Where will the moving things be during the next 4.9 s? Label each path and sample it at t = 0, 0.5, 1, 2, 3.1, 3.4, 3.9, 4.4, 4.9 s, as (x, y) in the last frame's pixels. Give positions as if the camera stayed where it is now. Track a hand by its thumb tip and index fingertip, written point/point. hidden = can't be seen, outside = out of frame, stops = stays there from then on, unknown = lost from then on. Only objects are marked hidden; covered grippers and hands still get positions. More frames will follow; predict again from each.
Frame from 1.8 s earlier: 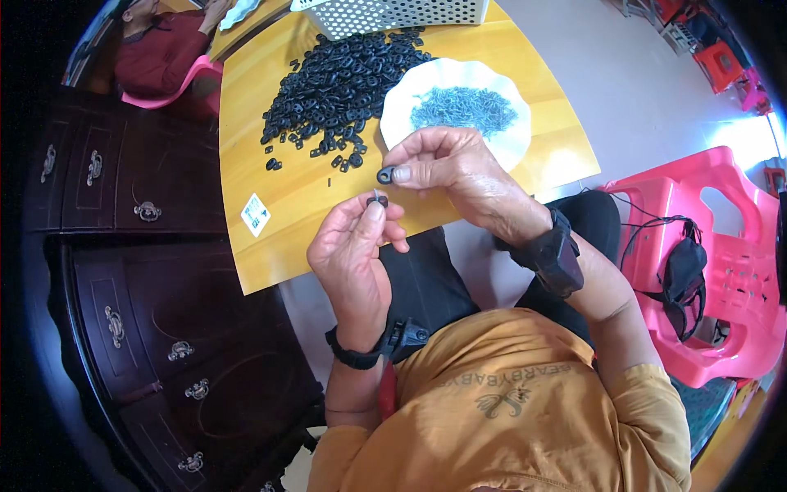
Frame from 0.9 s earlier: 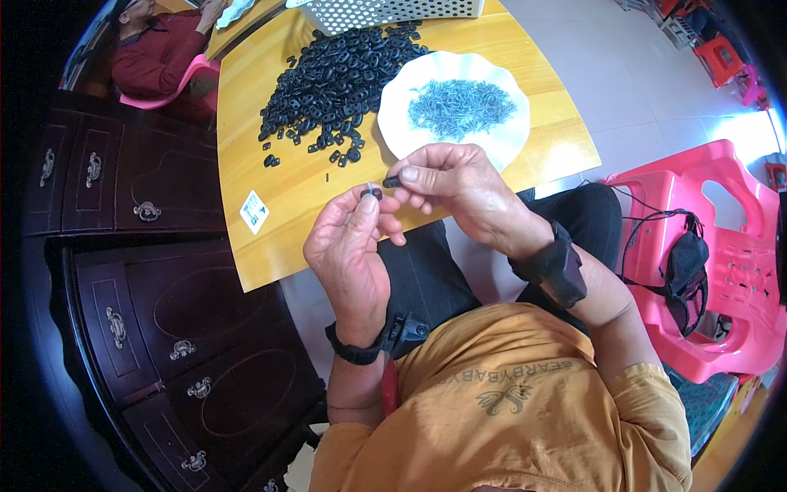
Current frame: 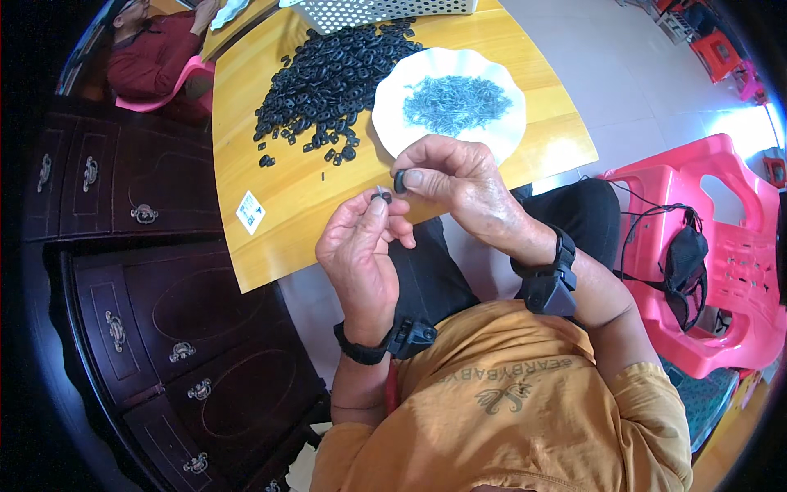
black oval plastic buckle frame: (400, 181) (402, 181) (404, 181) (402, 187) (404, 190) (405, 195) (406, 195) (406, 197) (398, 211)
small black plastic insert with pin: (382, 197) (392, 203) (402, 205) (402, 204) (406, 200) (406, 199) (406, 197) (406, 199) (398, 213)
left hand: (374, 201)/(381, 191) (383, 206)/(389, 198) (397, 206)/(402, 201) (397, 205)/(403, 203) (404, 203)/(406, 197) (406, 206)/(398, 188) (408, 208)/(395, 183) (399, 207)/(392, 185) (385, 222)/(382, 207)
right hand: (407, 178)/(395, 173) (414, 182)/(403, 174) (417, 175)/(405, 168) (414, 186)/(404, 176) (419, 189)/(406, 180) (419, 191)/(409, 184) (418, 204)/(412, 188) (417, 210)/(412, 181) (404, 228)/(405, 195)

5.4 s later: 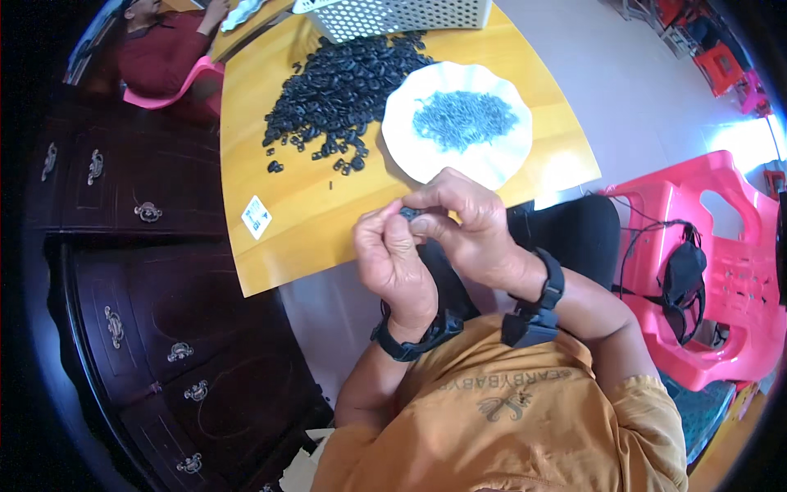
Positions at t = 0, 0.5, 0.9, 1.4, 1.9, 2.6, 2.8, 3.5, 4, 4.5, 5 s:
black oval plastic buckle frame: (357, 162) (357, 162) (355, 161) (351, 167) (359, 172) (362, 178) (366, 174) (370, 133) (361, 161) (354, 186) (354, 186)
small black plastic insert: hidden hidden hidden hidden hidden hidden hidden hidden hidden (375, 209) (404, 209)
left hand: (393, 217)/(396, 207) (352, 172)/(343, 157) (358, 167)/(352, 157) (356, 172)/(347, 161) (358, 181)/(356, 175) (356, 186)/(358, 187) (353, 190)/(354, 192) (379, 190)/(371, 171) (395, 199)/(383, 195) (373, 212)/(372, 197) (404, 211)/(404, 204)
right hand: (415, 220)/(412, 201) outside outside (369, 167)/(363, 156) (372, 171)/(367, 161) (375, 173)/(370, 166) (380, 170)/(375, 163) (385, 131)/(377, 123) (373, 160)/(371, 152) (474, 130)/(464, 123) (461, 161)/(460, 157)

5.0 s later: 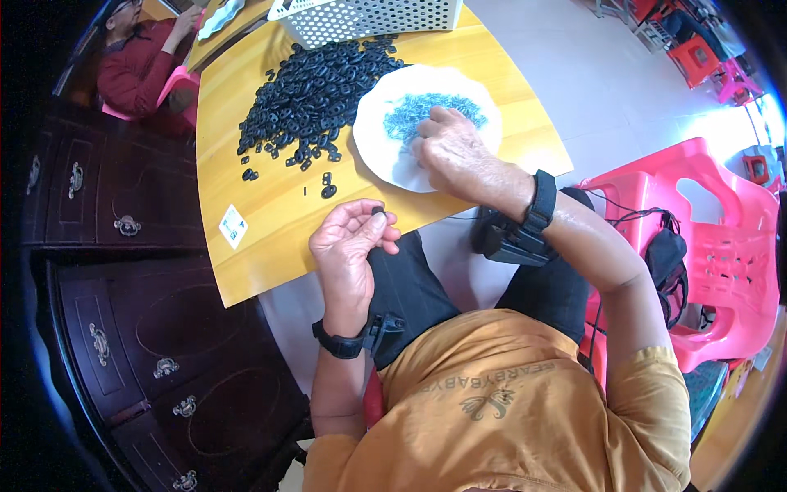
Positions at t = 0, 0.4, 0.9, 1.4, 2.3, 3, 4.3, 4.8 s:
small black plastic insert: (378, 212) (374, 210) (374, 208) (392, 203) (408, 211) (404, 214) (318, 222) (321, 219)
small metal pin: hidden hidden hidden hidden (413, 203) (408, 207) (320, 215) (323, 212)
left hand: (378, 213)/(378, 207) (373, 212)/(374, 204) (373, 209)/(374, 205) (385, 204)/(387, 197) (407, 216)/(399, 206) (403, 217)/(398, 207) (314, 227)/(319, 219) (315, 224)/(320, 216)
right hand: (432, 162)/(431, 158) (438, 180)/(432, 174) (449, 206)/(440, 191) (439, 176)/(438, 170) (422, 195)/(423, 180) (419, 201)/(422, 183) (340, 190)/(337, 182) (345, 194)/(338, 186)

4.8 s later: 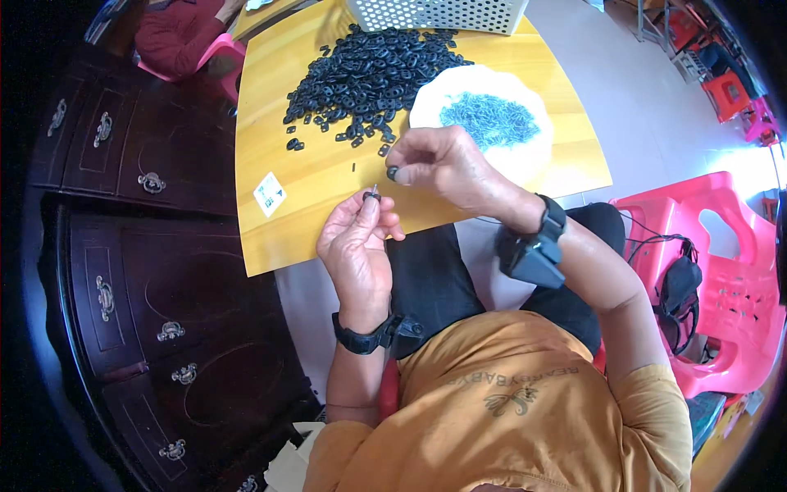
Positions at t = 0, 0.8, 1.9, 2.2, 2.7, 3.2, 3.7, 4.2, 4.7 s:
black oval plastic buckle frame: (393, 172) (419, 181) (435, 172) (432, 178) (436, 185) (426, 203) (445, 170) (436, 180) (435, 184)
small black plastic insert: (371, 196) (397, 186) (400, 193) (413, 195) (397, 181) (399, 184) (421, 195) (427, 200) (427, 199)
small metal pin: (375, 188) (400, 179) (405, 185) (419, 189) (400, 175) (404, 178) (427, 187) (432, 193) (431, 192)
left hand: (365, 199)/(371, 192) (390, 188)/(396, 182) (394, 196)/(397, 187) (407, 200)/(412, 192) (395, 185)/(397, 179) (401, 186)/(398, 182) (417, 199)/(417, 192) (422, 203)/(427, 197) (426, 201)/(426, 195)
right hand: (399, 174)/(392, 166) (428, 173)/(424, 171) (443, 163)/(434, 173) (444, 167)/(442, 184) (451, 177)/(443, 185) (436, 198)/(428, 199) (456, 173)/(448, 164) (449, 181)/(441, 171) (446, 185)/(440, 172)

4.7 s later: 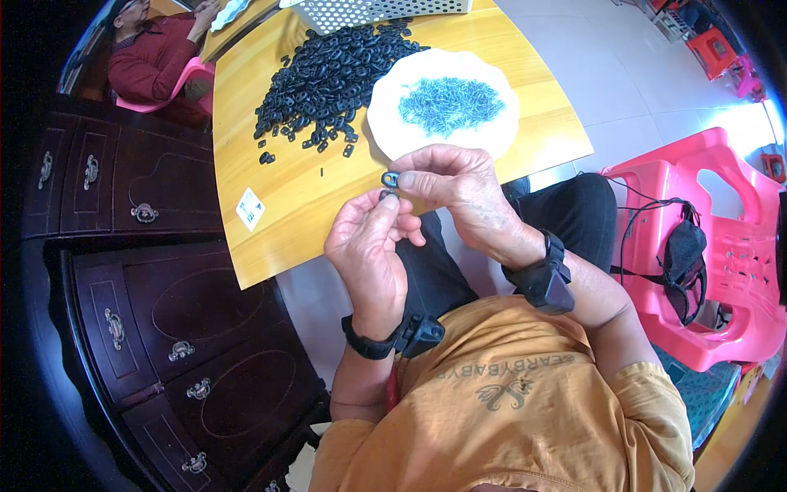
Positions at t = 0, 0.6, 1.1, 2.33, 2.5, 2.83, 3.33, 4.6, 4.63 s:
black oval plastic buckle frame: (391, 180) (390, 187) (390, 188) (383, 201) (384, 207) (384, 205) hidden hidden hidden
left hand: (386, 198)/(388, 191) (390, 197)/(384, 181) (389, 199)/(377, 180) (377, 216)/(365, 197) (376, 224)/(363, 204) (378, 216)/(366, 202) (341, 203)/(335, 187) (421, 163)/(414, 150) (424, 165)/(416, 151)
right hand: (404, 178)/(398, 167) (406, 186)/(397, 181) (403, 205)/(396, 185) (389, 220)/(388, 182) (388, 226)/(389, 188) (386, 216)/(388, 187) (420, 42)/(416, 31) (502, 116)/(507, 122) (505, 116)/(510, 122)

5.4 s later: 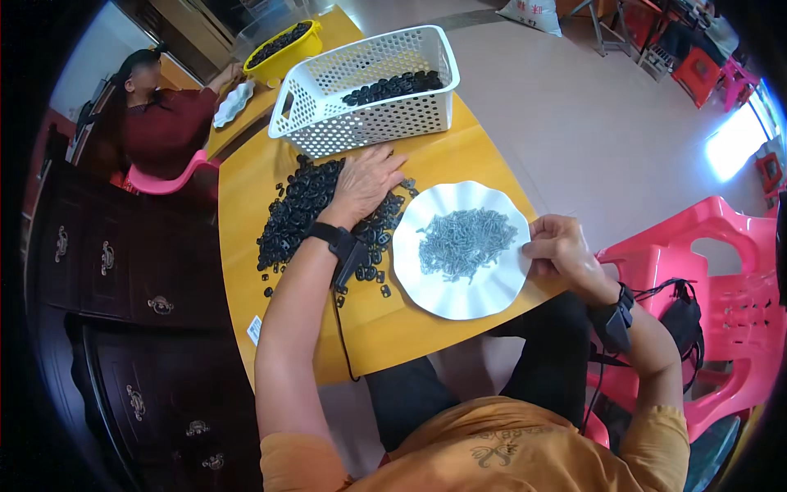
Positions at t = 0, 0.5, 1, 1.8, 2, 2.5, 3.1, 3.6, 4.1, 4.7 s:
white scalloped plate of metal pins: (461, 250) (464, 251) (467, 246) (465, 232) (461, 237) (458, 245) stops
pile of black plastic parts: (325, 219) (320, 221) (313, 219) (328, 234) (326, 239) (327, 246) stops
black oval plastic buckle frame: hidden hidden hidden hidden hidden (352, 318) (355, 326) (387, 321) (389, 322) (392, 342)
left hand: (399, 177)/(401, 157) (407, 209)/(416, 189) (386, 262)/(392, 230) (379, 320)/(380, 295) (383, 320)/(391, 301) (361, 324)/(353, 317) (349, 330)/(352, 325) (342, 312)/(333, 299) (338, 311)/(340, 308) (365, 353)/(365, 340)
right hand: (525, 248)/(528, 243) (530, 244)/(531, 238) (533, 239)/(534, 235) (529, 239)/(530, 240) (524, 249)/(525, 249) (507, 277)/(495, 267) (408, 333)/(405, 322) (394, 324)/(392, 318) (395, 320)/(395, 313) (399, 343)/(399, 337)

